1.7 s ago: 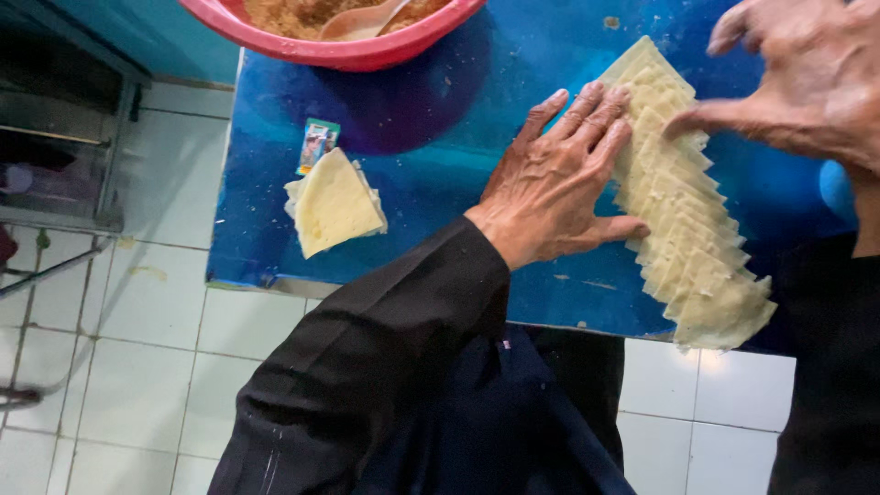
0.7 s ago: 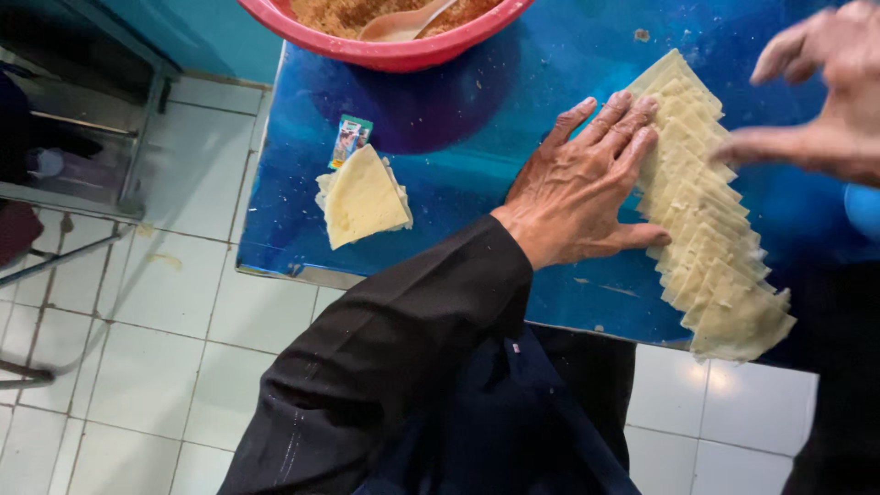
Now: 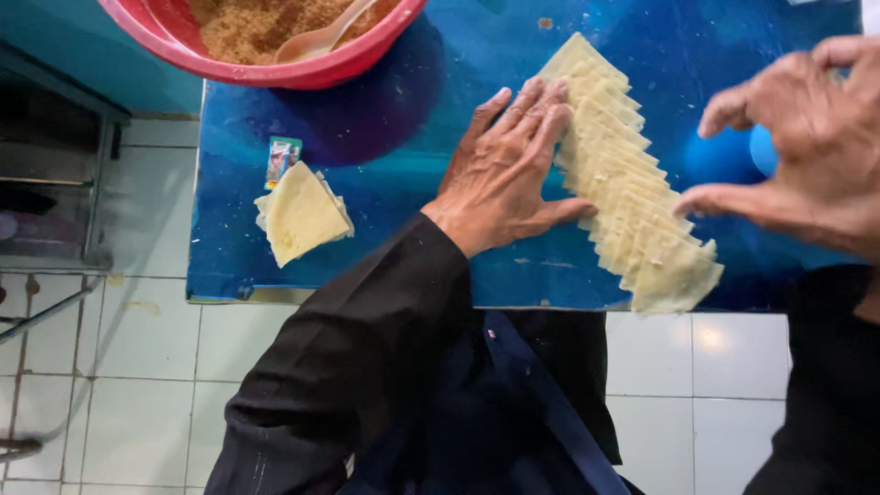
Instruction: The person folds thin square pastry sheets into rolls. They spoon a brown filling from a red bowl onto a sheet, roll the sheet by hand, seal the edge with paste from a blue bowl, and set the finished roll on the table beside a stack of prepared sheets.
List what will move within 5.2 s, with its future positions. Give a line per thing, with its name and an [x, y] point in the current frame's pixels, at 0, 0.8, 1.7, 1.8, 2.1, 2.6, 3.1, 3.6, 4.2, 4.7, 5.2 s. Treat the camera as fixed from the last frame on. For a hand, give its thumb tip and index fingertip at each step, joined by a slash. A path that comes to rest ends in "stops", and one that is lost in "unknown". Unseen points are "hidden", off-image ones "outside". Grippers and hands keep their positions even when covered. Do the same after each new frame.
thin pale pastry sheet: [677, 279] [677, 279] [677, 279] [677, 279] [677, 279] [677, 279] [677, 279] [677, 279] [677, 279] [677, 279] [660, 304]
left hand: [590, 209]/[564, 106] [595, 232]/[578, 102] [587, 205]/[579, 74] [582, 196]/[572, 65] [593, 203]/[602, 111] [640, 370]/[653, 304] [627, 364]/[652, 302] [619, 357]/[647, 300] [617, 360]/[648, 305] [618, 356]/[647, 301] [615, 360]/[651, 308]
right hand: [696, 205]/[735, 132] [711, 256]/[710, 230] [664, 295]/[691, 228] [655, 283]/[681, 195] [639, 260]/[652, 156] [644, 209]/[692, 121] [685, 239]/[717, 167] [701, 283]/[682, 265] [660, 277]/[717, 234] [728, 290]/[688, 272] [742, 282]/[735, 286]

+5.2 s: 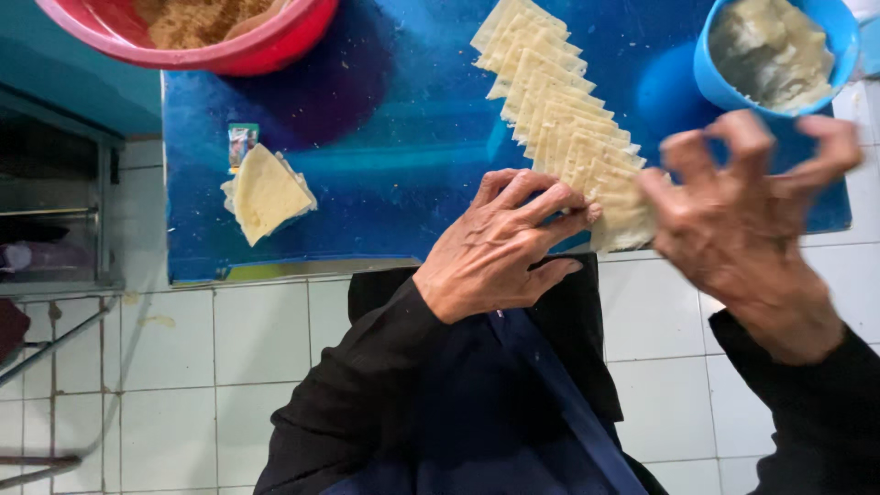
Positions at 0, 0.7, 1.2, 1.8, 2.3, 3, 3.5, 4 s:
red plastic bowl of brown filling: [190, 21] [190, 21] [190, 21] [190, 21] [190, 21] outside outside outside
white plastic spoon: [261, 19] [261, 19] [261, 19] [261, 19] [261, 19] [261, 19] [265, 31] outside
thin pale pastry sheet: [623, 224] [628, 212] [692, 99] [446, 146] [444, 197] [423, 197] stops
left hand: [570, 271]/[595, 214] [578, 279]/[596, 206] [573, 280]/[589, 213] [474, 264]/[459, 212] [392, 238]/[378, 223] [135, 9]/outside [172, 50]/outside [188, 57]/outside
right hand: [687, 181]/[679, 185] [647, 225]/[659, 206] [714, 83]/[720, 77] [457, 152]/[444, 146] [459, 235]/[445, 208] outside [320, 17]/outside outside

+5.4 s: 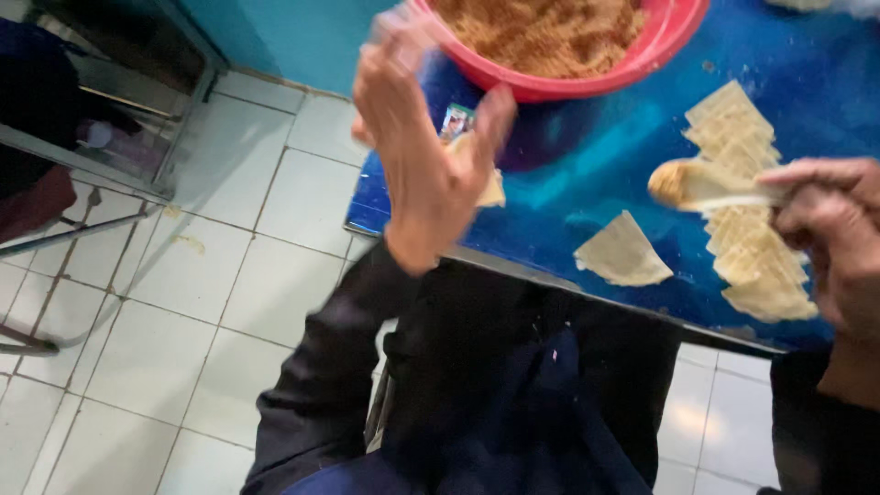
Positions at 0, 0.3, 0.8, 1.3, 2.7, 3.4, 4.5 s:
white plastic spoon: [718, 190] [673, 250] [675, 259] [681, 260] [652, 266] [777, 120] [583, 73]
left hand: [508, 101]/[422, 49] [583, 277]/[562, 249] [589, 269]/[589, 257] [588, 259]/[580, 257] [566, 273]/[572, 259] [588, 275]/[576, 257] [592, 261]/[592, 260]
right hand: [808, 191]/[784, 195] [742, 256]/[722, 249] [729, 277]/[719, 262] [743, 282]/[733, 273] [702, 285]/[695, 279] [784, 197]/[787, 182] [666, 293]/[686, 288]

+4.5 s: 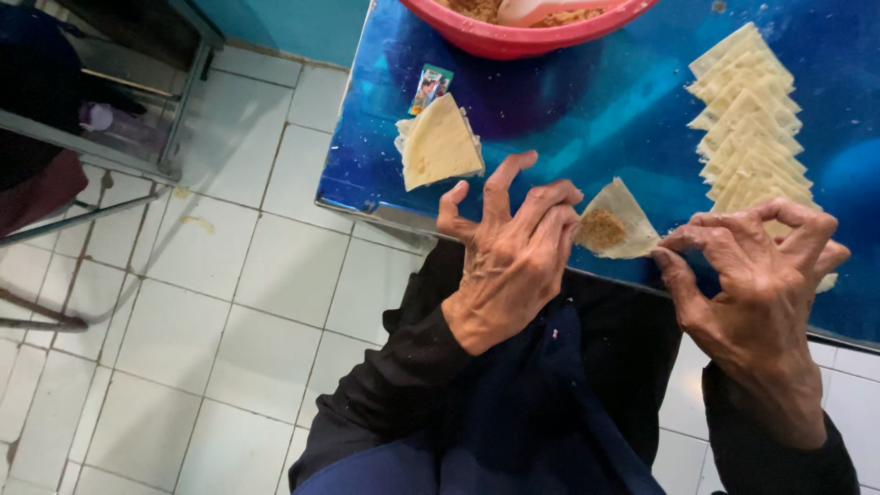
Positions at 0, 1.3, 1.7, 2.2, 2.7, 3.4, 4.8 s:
thin pale pastry sheet: [615, 223] [610, 217] [610, 218] [609, 209] [612, 203] [614, 199] [613, 186]
left hand: [565, 227]/[564, 226] [578, 231]/[594, 208] [584, 238]/[585, 234] [595, 237]/[585, 223] [590, 220]/[592, 213] [587, 219]/[595, 202] [591, 188]/[596, 176]
right hand: [653, 260]/[675, 254] [624, 256]/[635, 230] [626, 253]/[628, 231] [623, 263]/[618, 238] [627, 226]/[622, 209] [628, 224]/[628, 203] [627, 202]/[635, 185]

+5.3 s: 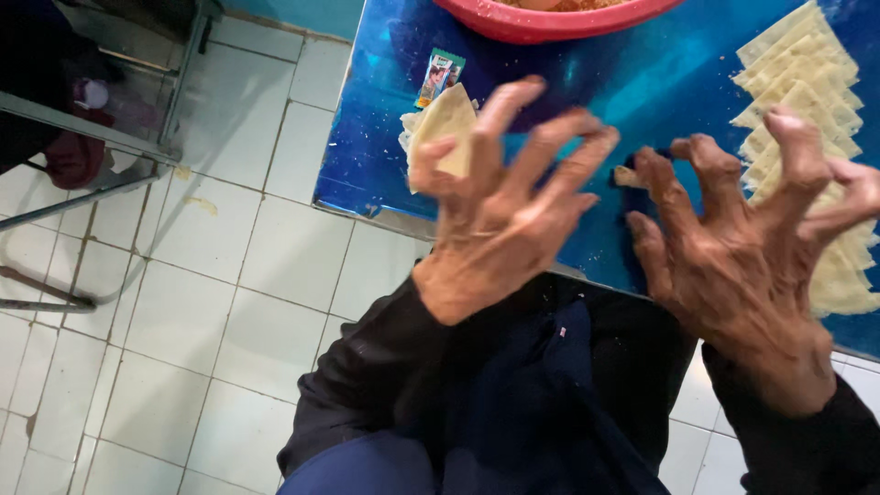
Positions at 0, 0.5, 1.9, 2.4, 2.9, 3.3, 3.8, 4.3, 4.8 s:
red plastic bowl of brown filling: [555, 12] [555, 12] [555, 12] [555, 12] [555, 12] [555, 12] outside outside outside
thin pale pastry sheet: [630, 177] [564, 113] [513, 103] stops
thin pale pastry sheet: [843, 287] [843, 287] outside [855, 154] [652, 229] [646, 243] [634, 226] stops
left hand: [579, 192]/[597, 140] [503, 156]/[498, 89] [747, 315]/[778, 273] [733, 320]/[784, 273] [590, 231]/[603, 242] [599, 273]/[596, 237] outside outside outside
right hand: [654, 215]/[665, 170] [572, 135]/[581, 114] outside outside [662, 271]/[674, 257] [719, 265]/[722, 260] outside outside outside

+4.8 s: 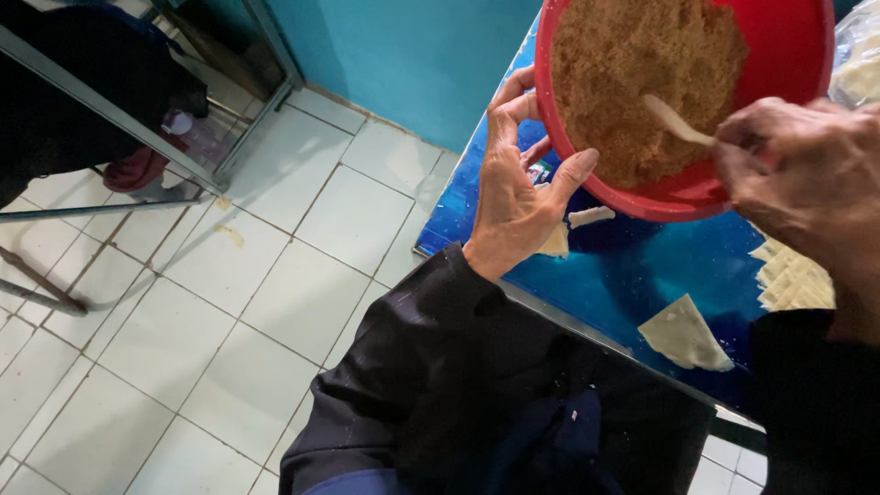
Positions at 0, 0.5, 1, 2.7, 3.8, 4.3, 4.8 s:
red plastic bowl of brown filling: [683, 77] [689, 81] [676, 81] [666, 110] [655, 142] [698, 187] [698, 187]
white plastic spoon: [679, 125] [736, 110] [717, 115] [818, 221] [780, 211] [748, 369] [734, 377]
thin pale pastry sheet: [685, 336] [685, 336] [685, 336] [685, 336] [685, 336] [685, 336] [697, 366]
left hand: [596, 158]/[557, 96] [602, 164]/[560, 97] [594, 158]/[552, 104] [581, 149]/[544, 102] [569, 145]/[529, 107] [637, 271]/[610, 241] [662, 376]/[656, 362]
right hand: [715, 142]/[723, 138] [771, 121]/[765, 112] [767, 116]/[754, 106] outside/[865, 233] [859, 253]/[831, 239] [819, 412]/[799, 384] [808, 427]/[791, 403]

